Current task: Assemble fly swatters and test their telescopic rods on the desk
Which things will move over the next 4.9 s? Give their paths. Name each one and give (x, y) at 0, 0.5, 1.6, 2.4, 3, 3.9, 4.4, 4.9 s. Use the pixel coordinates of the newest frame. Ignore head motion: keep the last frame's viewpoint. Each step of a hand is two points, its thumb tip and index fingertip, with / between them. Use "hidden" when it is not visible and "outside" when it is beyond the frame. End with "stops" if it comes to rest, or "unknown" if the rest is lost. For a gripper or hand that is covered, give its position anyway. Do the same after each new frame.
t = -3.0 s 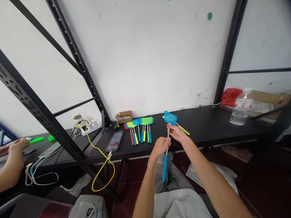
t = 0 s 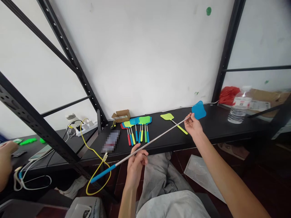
blue telescopic fly swatter: (152, 141) (158, 130) (160, 130) (158, 130) (156, 130) (159, 129) (157, 129) (156, 128)
left hand: (139, 152)/(141, 145) (134, 135)/(141, 136) (130, 135)/(135, 137) (132, 133)/(134, 140) (129, 132)/(131, 139) (129, 132)/(131, 136) (129, 133)/(130, 137) (137, 131)/(139, 133)
right hand: (192, 113)/(192, 114) (197, 114)/(196, 115) (200, 117)/(198, 117) (193, 118)/(191, 121) (200, 117)/(197, 119) (203, 116)/(200, 119) (207, 118)/(202, 118) (198, 116)/(193, 117)

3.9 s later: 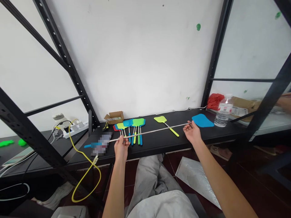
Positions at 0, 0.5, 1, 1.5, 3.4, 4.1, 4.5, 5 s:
blue telescopic fly swatter: (152, 131) (150, 132) (149, 130) (160, 129) (163, 130) (155, 131) stops
left hand: (122, 135)/(124, 138) (122, 135)/(123, 139) (130, 134)/(132, 135) (154, 128)/(154, 130) (134, 133)/(134, 137) (129, 135)/(129, 140) (130, 134)/(130, 145) (128, 134)/(132, 142)
right hand: (193, 120)/(190, 122) (196, 121)/(192, 121) (188, 120)/(184, 121) (187, 120)/(182, 121) unknown

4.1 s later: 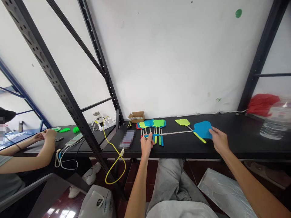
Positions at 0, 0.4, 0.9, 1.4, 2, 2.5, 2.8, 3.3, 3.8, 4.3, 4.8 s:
blue telescopic fly swatter: (178, 133) (179, 133) (179, 132) (179, 132) (182, 132) (184, 133) (193, 133) (197, 134) (193, 132) (185, 131) (195, 131)
left hand: (152, 133)/(151, 139) (153, 133)/(153, 143) (151, 132)/(154, 140) (150, 133)/(151, 140) (151, 133)/(152, 140) (160, 135)/(161, 142) (169, 137)/(168, 145) (178, 145)/(174, 155) (187, 145)/(183, 153) (191, 144)/(183, 141) (193, 147)/(187, 139)

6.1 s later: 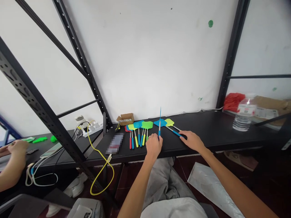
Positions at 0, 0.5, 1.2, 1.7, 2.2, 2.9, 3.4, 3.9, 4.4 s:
lime yellow fly swatter: (176, 128) (181, 127) (184, 131) stops
blue telescopic fly swatter: (160, 126) (161, 127) (163, 124) (164, 132) (160, 135) (169, 130) (162, 128) (163, 129) (174, 124)
left hand: (159, 137)/(158, 140) (161, 139)/(161, 142) (161, 139)/(162, 142) (165, 140)/(165, 144) (160, 137)/(162, 145) (163, 140)/(163, 149) (161, 139)/(162, 146) (162, 136)/(162, 144) (166, 139)/(165, 148)
right hand: (181, 137)/(179, 134) (186, 134)/(188, 134) (174, 127)/(172, 127) (163, 123)/(161, 125) (160, 125)/(160, 129) (177, 114)/(176, 116) (161, 126)/(159, 129) (160, 127)/(161, 132) (178, 112)/(178, 116)

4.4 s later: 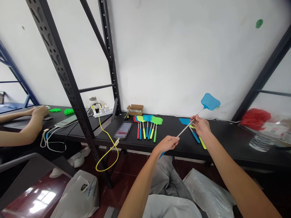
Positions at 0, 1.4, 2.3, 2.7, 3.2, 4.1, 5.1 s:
blue telescopic fly swatter: (189, 125) (184, 121) (185, 132) (183, 134) (177, 129) (147, 135) (163, 133)
left hand: (179, 137)/(175, 145) (176, 134)/(176, 143) (172, 149)/(167, 159) (165, 153)/(159, 162) (145, 139)/(142, 143) (151, 130)/(152, 137) (123, 124)/(127, 131)
right hand: (194, 114)/(194, 117) (181, 119)/(179, 124) (194, 118)/(193, 121) (198, 117)/(197, 120) (207, 120)/(204, 121) (191, 135)/(191, 135) (236, 133)/(219, 131)

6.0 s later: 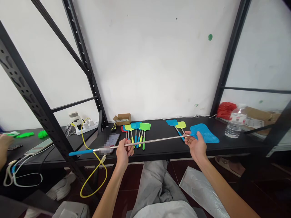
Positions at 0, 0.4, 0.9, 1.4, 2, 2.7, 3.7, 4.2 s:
blue telescopic fly swatter: (146, 142) (159, 139) (161, 139) (165, 139) (166, 142) (182, 136) (185, 137) (189, 135)
left hand: (127, 138)/(128, 150) (117, 138)/(117, 152) (119, 141)/(117, 153) (129, 140)/(127, 152) (146, 142)/(144, 157) (138, 138)/(136, 150) (144, 141)/(141, 155) (150, 142)/(147, 157)
right hand: (198, 131)/(188, 133) (213, 130)/(202, 129) (215, 130)/(202, 129) (210, 129)/(196, 130) (194, 131)/(182, 134) (216, 127)/(201, 128) (210, 129)/(198, 132) (214, 125)/(202, 129)

